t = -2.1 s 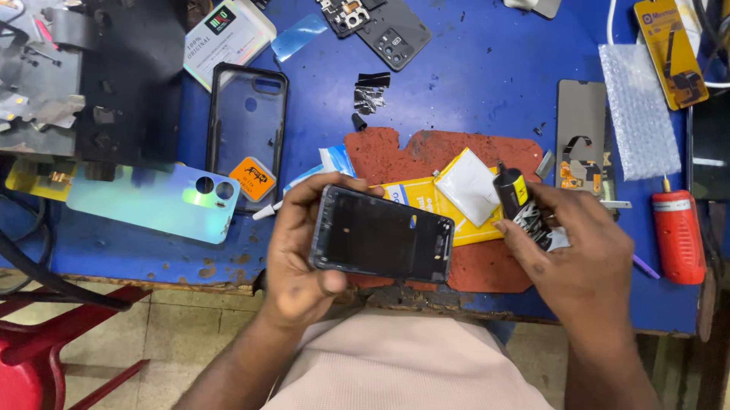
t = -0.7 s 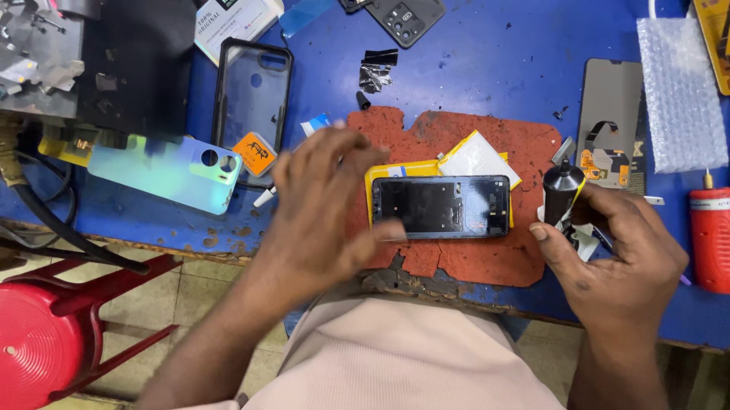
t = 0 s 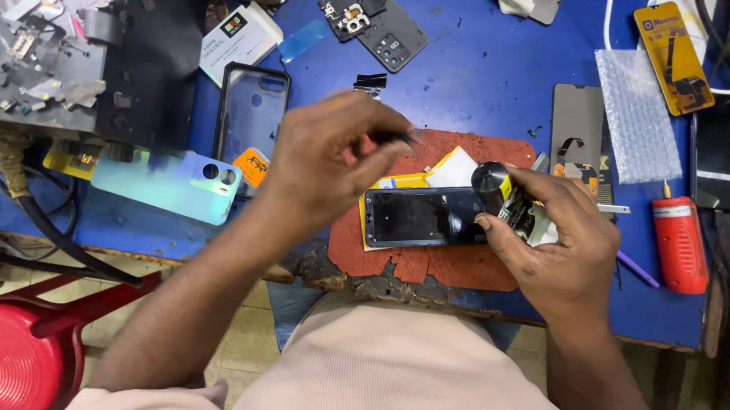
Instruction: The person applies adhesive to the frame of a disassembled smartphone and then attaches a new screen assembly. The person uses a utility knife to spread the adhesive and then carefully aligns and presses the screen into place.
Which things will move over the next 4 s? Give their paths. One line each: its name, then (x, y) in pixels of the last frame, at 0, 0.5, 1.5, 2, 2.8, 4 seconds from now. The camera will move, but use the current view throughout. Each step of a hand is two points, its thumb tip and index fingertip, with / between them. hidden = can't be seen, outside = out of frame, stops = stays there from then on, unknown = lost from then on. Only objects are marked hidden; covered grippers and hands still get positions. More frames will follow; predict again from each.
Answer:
black and yellow glue tube: (504, 198) (479, 207) (479, 204) (477, 193) (468, 205) (388, 102)
small black glue cap: (401, 139) (431, 177) (430, 176) (417, 181) (413, 183) (321, 66)
left hand: (395, 147)/(399, 133) (423, 179)/(431, 162) (422, 179)/(429, 166) (411, 176)/(414, 176) (410, 190)/(407, 170) (387, 265)/(363, 266)
right hand: (480, 217)/(511, 172) (460, 226)/(485, 170) (463, 221)/(484, 167) (485, 211)/(491, 171) (471, 221)/(479, 173) (481, 79)/(493, 40)

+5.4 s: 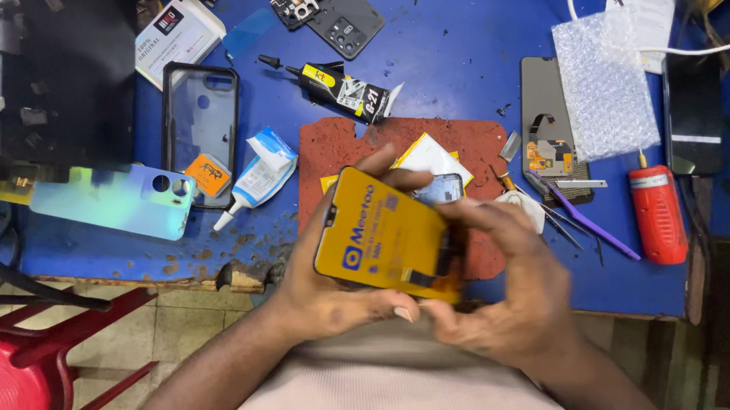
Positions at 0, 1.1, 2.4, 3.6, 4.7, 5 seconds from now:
black smartphone frame: (438, 191) (393, 213) (349, 223) (335, 199) (368, 186) (368, 188)
new screen assembly with yellow backing: (391, 238) (591, 160) (441, 212) (399, 206) (428, 192) (421, 187)
left hand: (407, 317)/(382, 158) (357, 259)/(339, 166) (307, 270)/(268, 133) (333, 247)/(290, 137) (365, 183)/(297, 122) (364, 189)/(302, 117)
right hand: (417, 290)/(473, 198) (658, 238)/(556, 174) (458, 285)/(471, 219) (426, 271)/(430, 206) (446, 248)/(444, 190) (444, 249)/(439, 187)

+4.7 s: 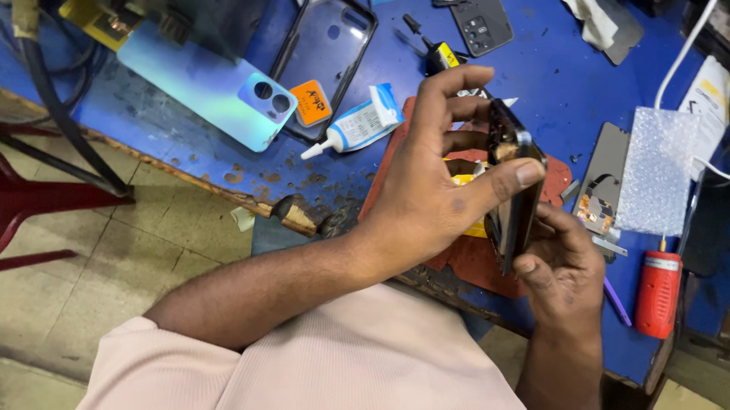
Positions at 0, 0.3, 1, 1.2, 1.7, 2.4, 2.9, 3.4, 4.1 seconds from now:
black smartphone frame: (508, 177) (507, 178) (506, 170) (506, 170) (500, 168) (499, 171) (491, 177) (492, 167) (522, 179)
new screen assembly with yellow backing: (525, 205) (523, 198) (536, 196) (538, 197) (538, 202) (531, 206) (527, 206) (518, 196) (511, 190)
left hand: (531, 172)/(479, 83) (527, 178)/(482, 80) (524, 166)/(478, 77) (523, 162)/(475, 75) (521, 161)/(480, 70) (523, 159)/(480, 75) (524, 158)/(483, 73) (509, 151)/(473, 75) (509, 185)/(477, 81)
right hand: (524, 263)/(533, 209) (523, 263)/(532, 205) (539, 265)/(545, 209) (540, 265)/(546, 209) (545, 264)/(547, 210) (539, 266)/(542, 213) (534, 268)/(535, 212) (517, 261)/(527, 207) (509, 260)/(527, 207)

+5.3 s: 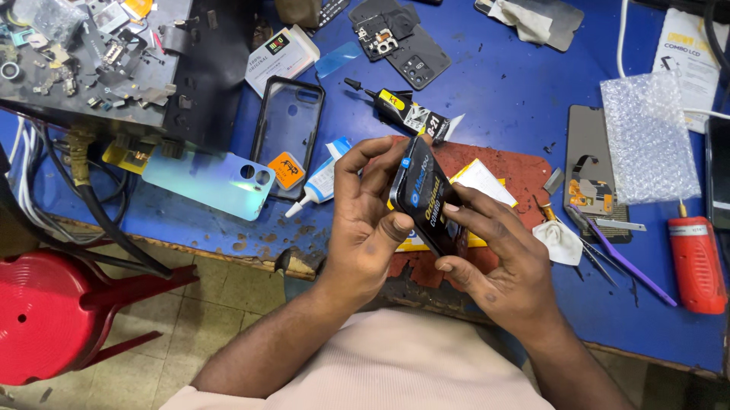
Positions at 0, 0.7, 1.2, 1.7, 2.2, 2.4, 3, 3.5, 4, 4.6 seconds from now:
black smartphone frame: (420, 202) (419, 197) (421, 201) (426, 202) (419, 204) (417, 194) (438, 198) (437, 214) (452, 211) (451, 213)
new screen assembly with yellow backing: (431, 199) (429, 195) (431, 199) (427, 200) (421, 202) (417, 192) (438, 196) (437, 212) (452, 210) (451, 211)
left hand: (412, 220)/(387, 140) (413, 216)/(385, 145) (405, 216)/(392, 140) (411, 199)/(401, 138) (389, 187)/(390, 143) (379, 179)/(376, 136) (407, 176)/(391, 133) (430, 195)/(420, 146) (414, 193)/(419, 176) (413, 198)/(416, 179)
right hand: (434, 268)/(450, 208) (430, 266)/(447, 208) (426, 266)/(447, 207) (429, 250)/(441, 209) (437, 267)/(464, 212) (480, 236)/(484, 193) (487, 232)/(487, 207) (471, 243)/(471, 215) (482, 244)/(490, 213) (481, 244)/(489, 212)

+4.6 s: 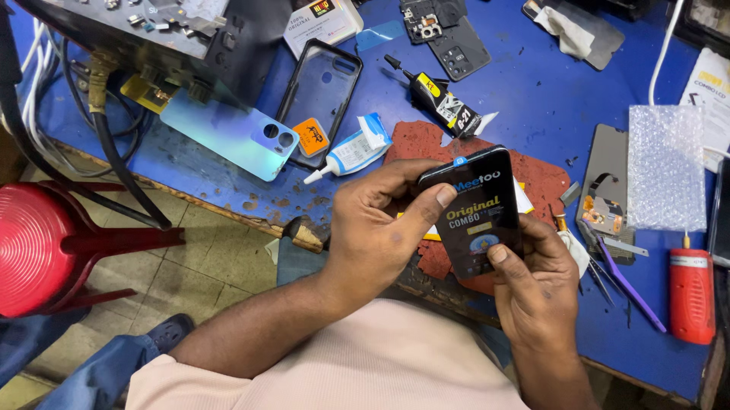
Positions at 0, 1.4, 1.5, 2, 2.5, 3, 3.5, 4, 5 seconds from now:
black smartphone frame: (476, 215) (576, 236) (527, 235) (468, 229) (466, 227) (462, 226) (464, 228) stops
new screen assembly with yellow backing: (476, 213) (575, 232) (524, 237) hidden hidden hidden hidden hidden hidden
white battery with yellow edges: (522, 198) (502, 170) (489, 162) (466, 163) stops
left hand: (445, 194)/(450, 174) (495, 195)/(520, 140) (481, 183)/(506, 136) (441, 228)/(458, 192) (436, 253)/(447, 214) (432, 255)/(440, 227) (438, 268)/(441, 248) (432, 269)/(437, 249) (431, 272)/(440, 254)
right hand: (497, 251)/(510, 220) (598, 257)/(618, 257) (564, 255)/(572, 252) (485, 272)/(488, 252) (476, 262)/(471, 246) (460, 261)/(453, 244) (462, 265)/(455, 242) (465, 266)/(455, 242) (465, 260)/(461, 239)

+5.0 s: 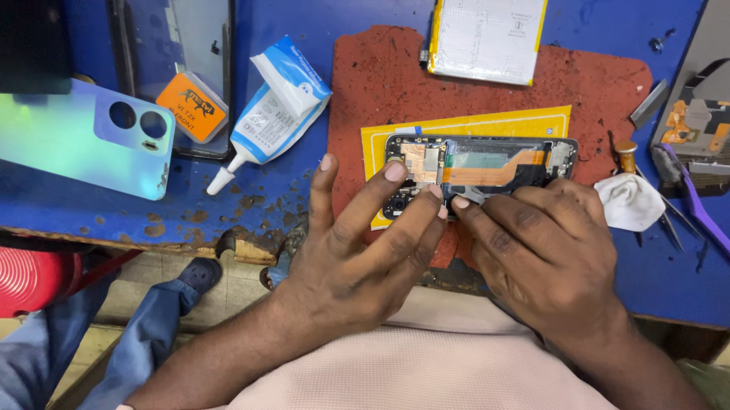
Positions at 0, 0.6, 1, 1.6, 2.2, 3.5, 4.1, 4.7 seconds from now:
black smartphone frame: (479, 175) (476, 177) (475, 179) (470, 184) (465, 188) (451, 209) (453, 209) (436, 218)
left hand: (419, 244)/(433, 219) (414, 238)/(424, 221) (417, 246)/(424, 224) (415, 236)/(416, 167) (417, 228)/(398, 154) (371, 210)/(410, 143) (376, 216)/(422, 141) (374, 217)/(430, 149)
right hand: (471, 227)/(464, 204) (468, 231)/(460, 201) (466, 229)/(458, 204) (458, 242)/(449, 217) (449, 242)/(430, 212) (471, 227)/(452, 198) (465, 209)/(483, 202) (425, 226)/(420, 211)

